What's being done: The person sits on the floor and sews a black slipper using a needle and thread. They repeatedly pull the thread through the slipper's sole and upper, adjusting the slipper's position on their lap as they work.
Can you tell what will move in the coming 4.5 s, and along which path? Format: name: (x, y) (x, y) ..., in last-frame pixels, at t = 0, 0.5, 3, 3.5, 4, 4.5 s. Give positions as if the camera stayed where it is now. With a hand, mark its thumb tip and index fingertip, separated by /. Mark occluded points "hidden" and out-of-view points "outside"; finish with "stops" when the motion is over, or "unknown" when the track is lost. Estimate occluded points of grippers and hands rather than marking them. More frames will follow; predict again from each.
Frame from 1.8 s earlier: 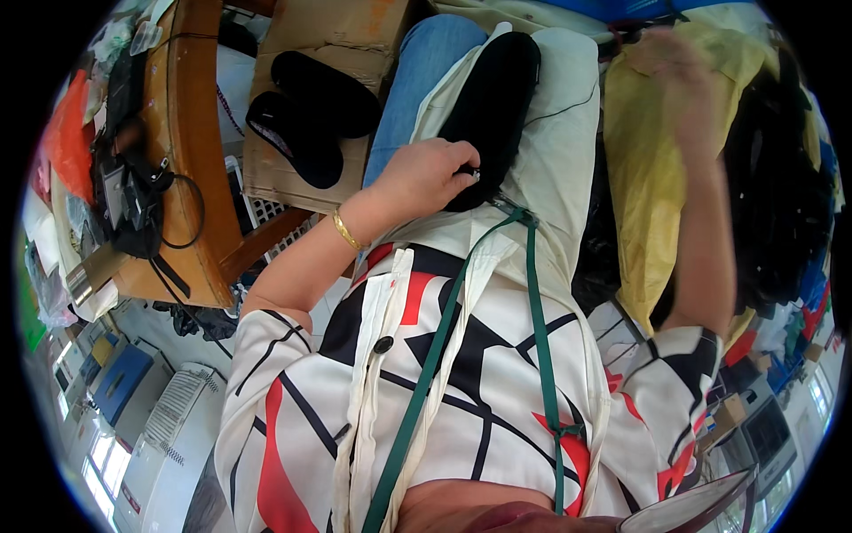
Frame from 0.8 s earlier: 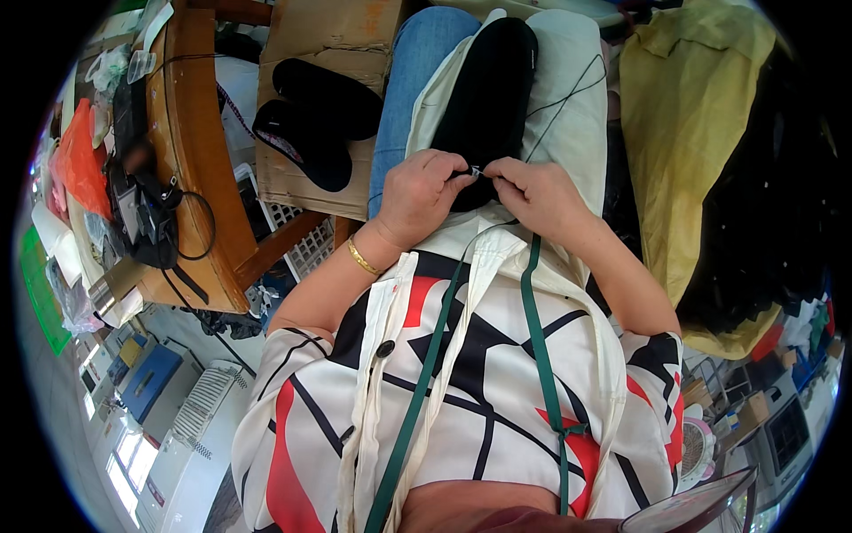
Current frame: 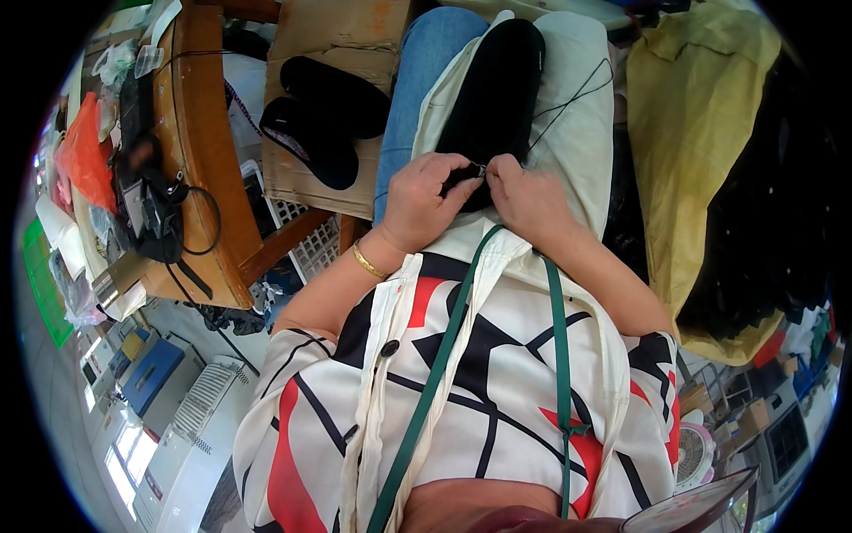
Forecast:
black slipper: (493, 107) (494, 101) (493, 107) (490, 111) (437, 53) (462, 118)
sewing needle with black thread: (485, 171) (477, 170) hidden hidden hidden (790, 207)
left hand: (470, 180)/(466, 170) (473, 185)/(477, 173) (480, 169)/(457, 160) (470, 197)/(428, 193) (361, 67)/(351, 53) (441, 3)/(438, 0)
right hand: (490, 176)/(499, 173) (484, 160)/(489, 155) unknown

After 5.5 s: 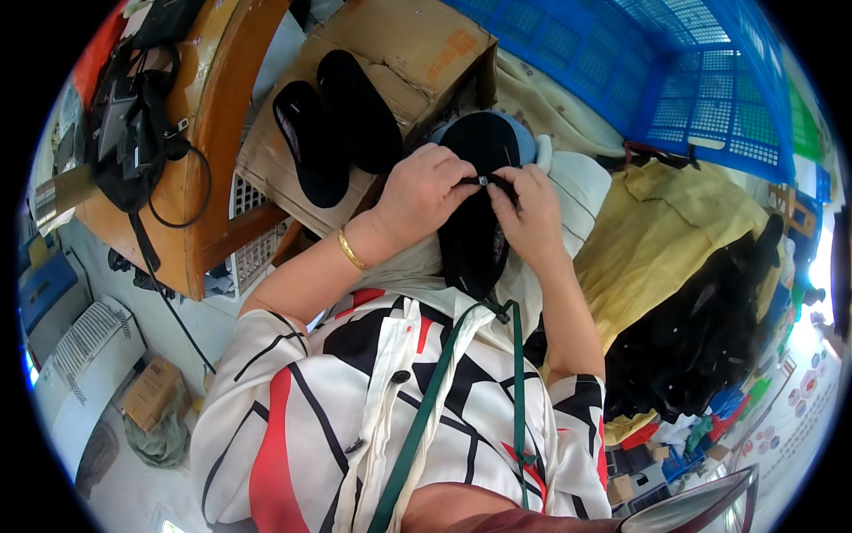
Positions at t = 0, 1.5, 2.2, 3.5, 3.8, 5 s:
sewing needle with black thread: (489, 183) (489, 222) hidden (468, 170) (466, 168) hidden
left hand: (469, 188)/(467, 176) (469, 178)/(476, 162) (505, 172)/(478, 155) (459, 151)/(453, 155) (456, 151)/(452, 161) (460, 156)/(457, 165)
right hand: (493, 190)/(500, 175) (512, 233)/(496, 248) (575, 276)/(571, 270) (481, 189)/(477, 182) (471, 185)/(477, 181) (478, 182)/(479, 176)

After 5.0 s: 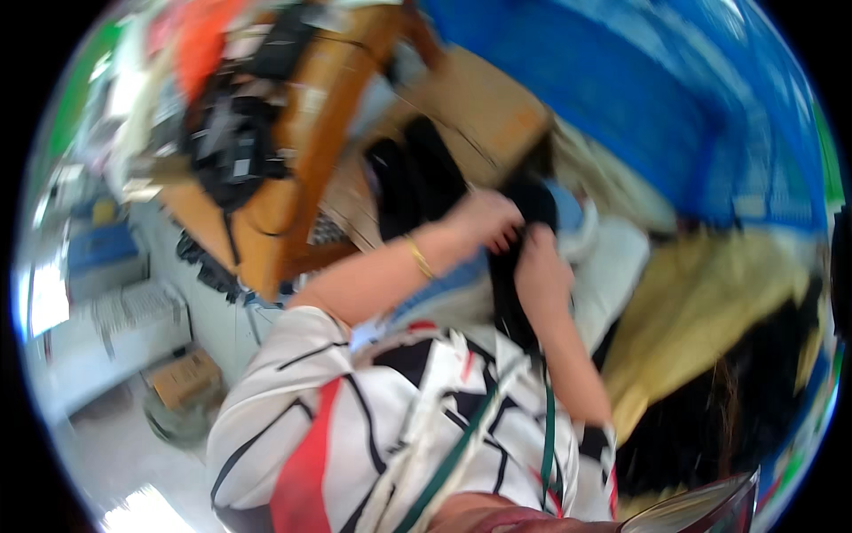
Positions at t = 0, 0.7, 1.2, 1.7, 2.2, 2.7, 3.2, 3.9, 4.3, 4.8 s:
black slipper: (513, 261) (528, 263) (530, 259) (527, 263) (531, 265) (526, 267) (535, 264) (515, 295) (506, 305) (505, 315)
sewing needle with black thread: hidden (531, 210) (575, 197) (801, 366) (569, 213) (547, 206) (567, 232) (577, 313) (565, 326) (589, 318)
left hand: (519, 218)/(515, 226) (533, 214)/(532, 223) (532, 215)/(526, 226) (527, 214)/(522, 224) (523, 225)/(533, 212) (529, 238)/(533, 211) (547, 233)/(550, 214) (550, 287)/(564, 279) (543, 294)/(547, 286) (562, 301)/(553, 294)
right hand: (531, 243)/(533, 237) (539, 222)/(541, 219) (588, 184)/(585, 198) (805, 355)/(802, 354) (579, 230)/(576, 215) (584, 187)/(563, 200) (602, 214)/(585, 233) (607, 310)/(592, 325) (586, 323)/(571, 340) (589, 323)/(589, 322)

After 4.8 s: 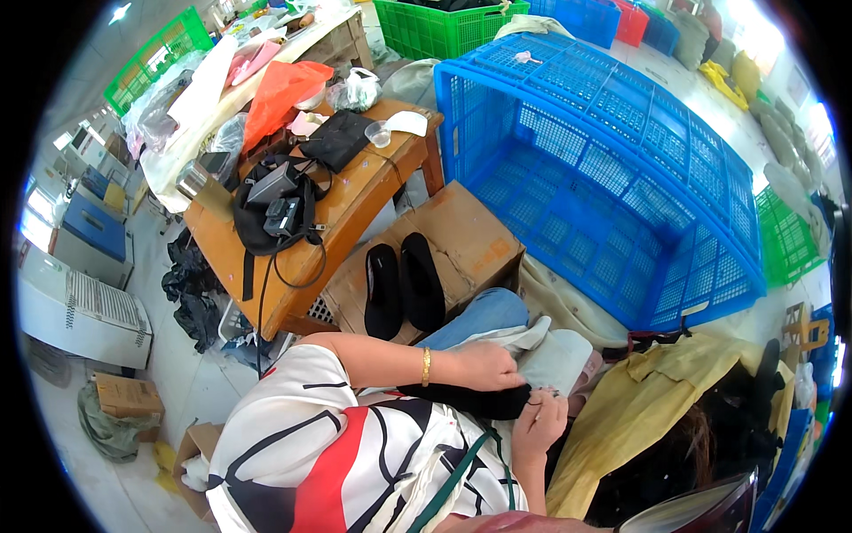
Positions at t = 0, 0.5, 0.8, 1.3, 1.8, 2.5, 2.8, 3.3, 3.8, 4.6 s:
black slipper: (463, 397) (472, 392) (482, 394) (475, 393) (472, 394) (475, 392) (477, 392) (475, 397) (475, 395) (481, 392)
sewing needle with black thread: (534, 390) (570, 452) (526, 415) (500, 386) (501, 385) (611, 499) outside hidden hidden (527, 407)
left hand: (513, 386)/(506, 382) (497, 390)/(489, 391) (499, 379)/(495, 384) (494, 387)/(486, 390) (490, 383)/(487, 381) (484, 372)/(481, 375) (484, 372)/(481, 375) (503, 391)/(492, 378) (504, 383)/(510, 364) (507, 382)/(510, 362)
right hand: (534, 395)/(534, 394) (570, 455)/(571, 458) (528, 424)/(531, 419) (506, 395)/(507, 393) (508, 390)/(510, 388) (614, 504)/(612, 500) outside (633, 515)/(629, 528) outside (525, 413)/(535, 408)

